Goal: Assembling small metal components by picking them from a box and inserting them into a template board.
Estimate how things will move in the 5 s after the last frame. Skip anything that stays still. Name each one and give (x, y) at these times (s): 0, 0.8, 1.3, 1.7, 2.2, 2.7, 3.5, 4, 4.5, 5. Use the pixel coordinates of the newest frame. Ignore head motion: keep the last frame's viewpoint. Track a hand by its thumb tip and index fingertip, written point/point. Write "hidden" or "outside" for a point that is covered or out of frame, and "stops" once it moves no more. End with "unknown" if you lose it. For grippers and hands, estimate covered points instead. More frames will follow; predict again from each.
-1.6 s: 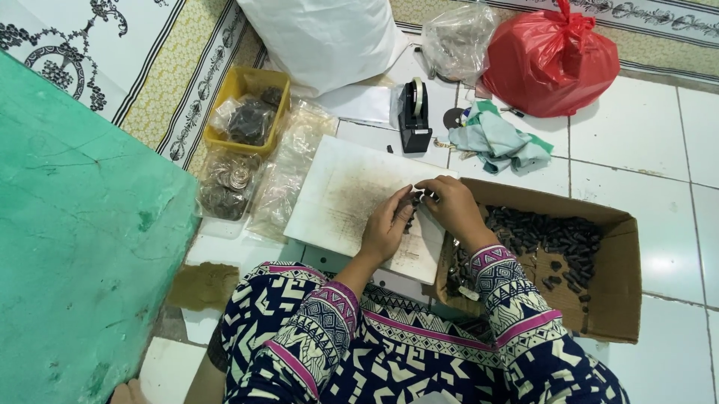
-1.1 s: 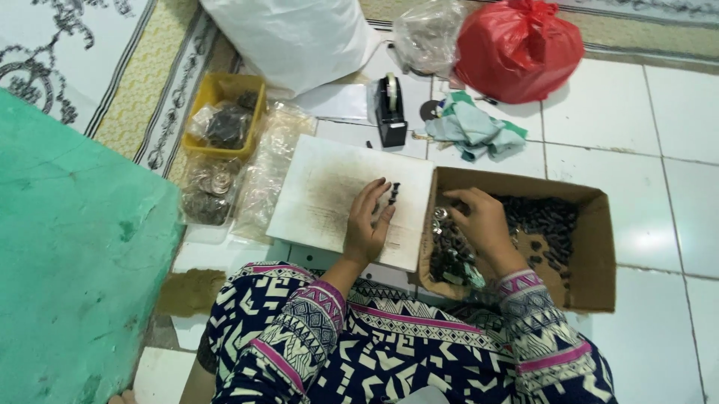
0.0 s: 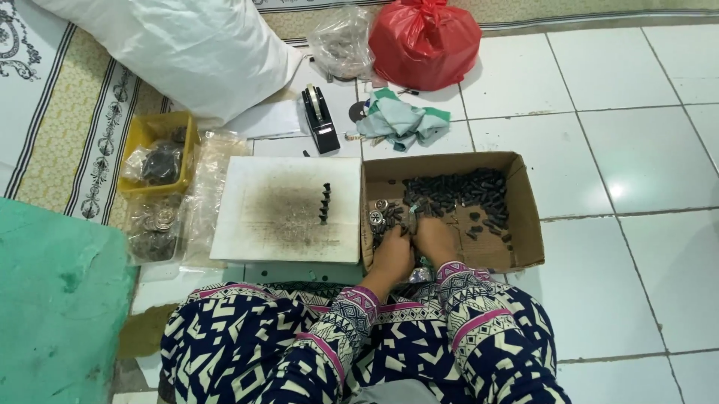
small black metal component: hidden (350, 274) (340, 263) (336, 268) (339, 276) (316, 236) (304, 215) (312, 219) stops
left hand: (409, 247)/(404, 240) (348, 280)/(348, 273) (334, 275)/(338, 266) (336, 273)/(338, 264) (338, 280)/(341, 270) (314, 244)/(316, 233) (292, 222)/(289, 206) (321, 231)/(322, 217) (396, 258)/(401, 251) (391, 266)/(386, 274)
right hand: (420, 234)/(424, 237) (353, 276)/(356, 269) (343, 263)/(345, 259) (344, 267)/(342, 265) (348, 278)/(345, 276) (324, 238)/(324, 233) (316, 209)/(316, 209) (359, 210)/(360, 203) (435, 249)/(433, 243) (424, 260)/(431, 261)

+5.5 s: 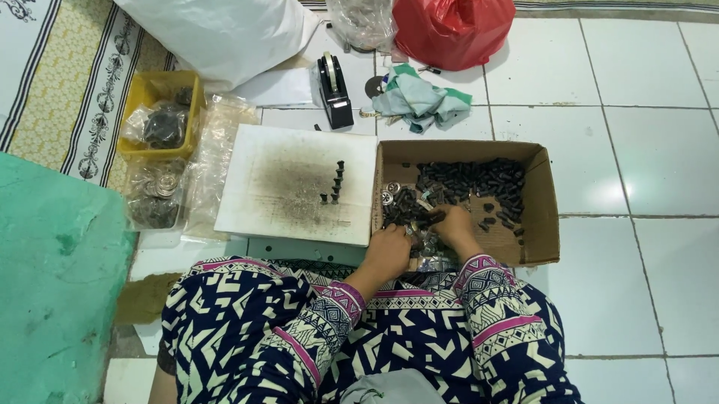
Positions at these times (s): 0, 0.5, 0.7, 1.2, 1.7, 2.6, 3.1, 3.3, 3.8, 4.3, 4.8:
small black metal component: hidden hidden hidden (399, 224) (383, 251) (375, 244) (365, 231) (348, 210) (321, 177) (320, 180) (325, 185)
left hand: (406, 247)/(404, 242) (406, 249)/(402, 250) (405, 242)/(404, 241) (404, 238)/(396, 222) (376, 259)/(376, 251) (367, 249)/(371, 240) (359, 236)/(362, 227) (344, 214)/(347, 204) (303, 178)/(305, 162) (310, 178)/(310, 163) (327, 188)/(329, 177)
right hand: (434, 228)/(432, 215) (426, 227)/(425, 215) (424, 223)/(428, 215) (399, 227)/(404, 218) (386, 251)/(386, 246) (379, 248)/(380, 247) (371, 236)/(371, 232) (355, 212)/(353, 208) (330, 174)/(331, 173) (328, 174)/(328, 175) (409, 186)/(409, 178)

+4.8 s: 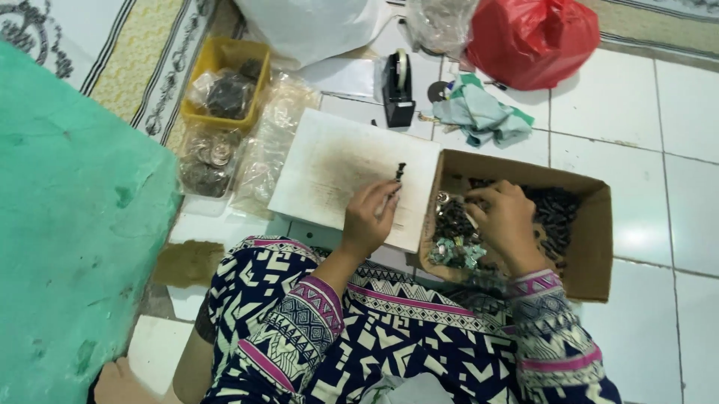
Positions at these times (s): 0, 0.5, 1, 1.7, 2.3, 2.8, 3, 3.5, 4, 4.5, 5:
small black metal component: hidden hidden hidden hidden hidden (526, 230) (499, 235) (437, 252) (428, 255) (423, 243) (408, 208)
left hand: (395, 196)/(399, 185) (466, 264)/(472, 258) (463, 274)/(460, 266) (462, 256)/(464, 244) (470, 260)/(470, 251) (473, 259)/(474, 251) (471, 249)/(462, 236) (434, 260)/(431, 248) (421, 260)/(421, 251) (420, 250)/(419, 236) (406, 216)/(405, 203)
right hand: (470, 207)/(471, 199) (501, 259)/(500, 249) (478, 245)/(479, 243) (469, 255)/(467, 248) (545, 250)/(550, 252) (526, 235)/(531, 232) (502, 235)/(504, 228) (443, 251)/(443, 247) (435, 256)/(436, 254) (431, 248)/(430, 241) (416, 212)/(417, 207)

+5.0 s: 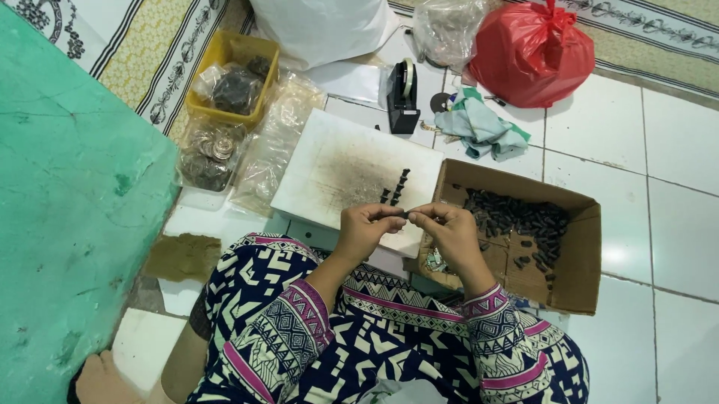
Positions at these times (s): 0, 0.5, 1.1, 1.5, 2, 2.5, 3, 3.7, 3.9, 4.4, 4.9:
small black metal component: (404, 214) (388, 186) (388, 179) (386, 188) (385, 186) (384, 183) (384, 182) (385, 181) (387, 198) stops
left hand: (402, 221)/(401, 209) (383, 192)/(382, 181) (379, 181)/(381, 165) (374, 184)/(381, 170) (374, 184)/(382, 172) (374, 184)/(382, 170) (375, 184)/(383, 171) (375, 184)/(384, 170) (377, 184)/(383, 170) (451, 238)/(456, 226) (503, 248)/(513, 242)
right hand: (411, 218)/(412, 214) (391, 185)/(394, 180) (397, 177)/(398, 174) (393, 185)/(392, 181) (397, 182)/(393, 180) (396, 178)/(392, 177) (395, 181)/(392, 177) (397, 178)/(391, 177) (414, 179)/(414, 175) (560, 261)/(562, 261) (505, 253)/(504, 245)

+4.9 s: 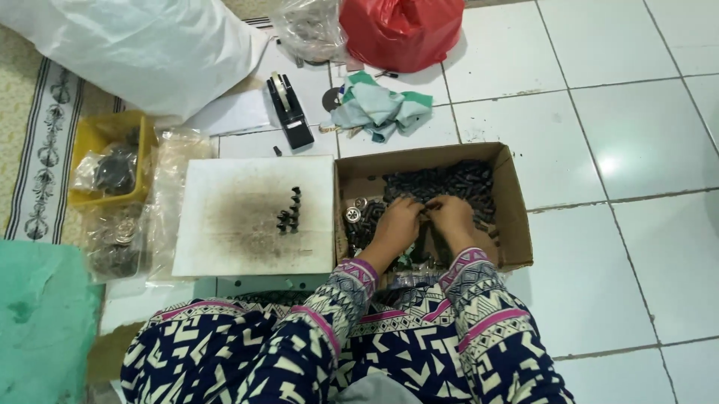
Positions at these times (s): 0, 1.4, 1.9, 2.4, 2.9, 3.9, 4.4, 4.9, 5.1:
small black metal component: (430, 205) (308, 296) (318, 284) (320, 279) (323, 287) (300, 249) (272, 204) (276, 203) (284, 215)
left hand: (414, 215)/(422, 205) (309, 307)/(306, 297) (317, 292)/(320, 280) (317, 289)/(318, 274) (320, 294)/(321, 282) (294, 257)/(282, 236) (251, 219)/(250, 195) stops
right hand: (432, 215)/(430, 207) (315, 296)/(314, 290) (320, 290)/(323, 282) (321, 281)/(322, 274) (322, 289)/(324, 285) (308, 250)/(312, 243) (281, 198)/(282, 197) (283, 200)/(286, 198) (286, 197)/(288, 193)

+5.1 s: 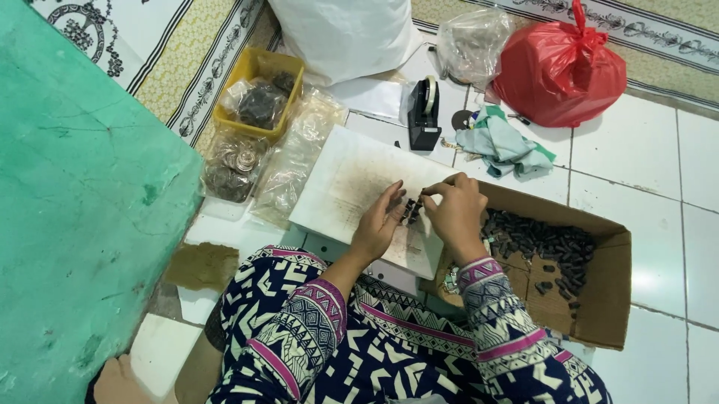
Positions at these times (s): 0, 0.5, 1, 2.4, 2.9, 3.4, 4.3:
small black metal component: hidden hidden (500, 251) hidden (433, 314) (450, 324) (422, 326)
left hand: (403, 206)/(401, 181) (445, 254)/(448, 233) (498, 260)/(505, 252) (441, 312)/(453, 299) (427, 324)/(431, 314) (432, 338)/(436, 324) (412, 334)/(417, 324)
right hand: (426, 198)/(428, 195) (538, 268)/(544, 264) (498, 257)/(500, 249) (444, 315)/(447, 269) (440, 320)/(433, 314) (460, 331)/(454, 321) (428, 335)/(424, 330)

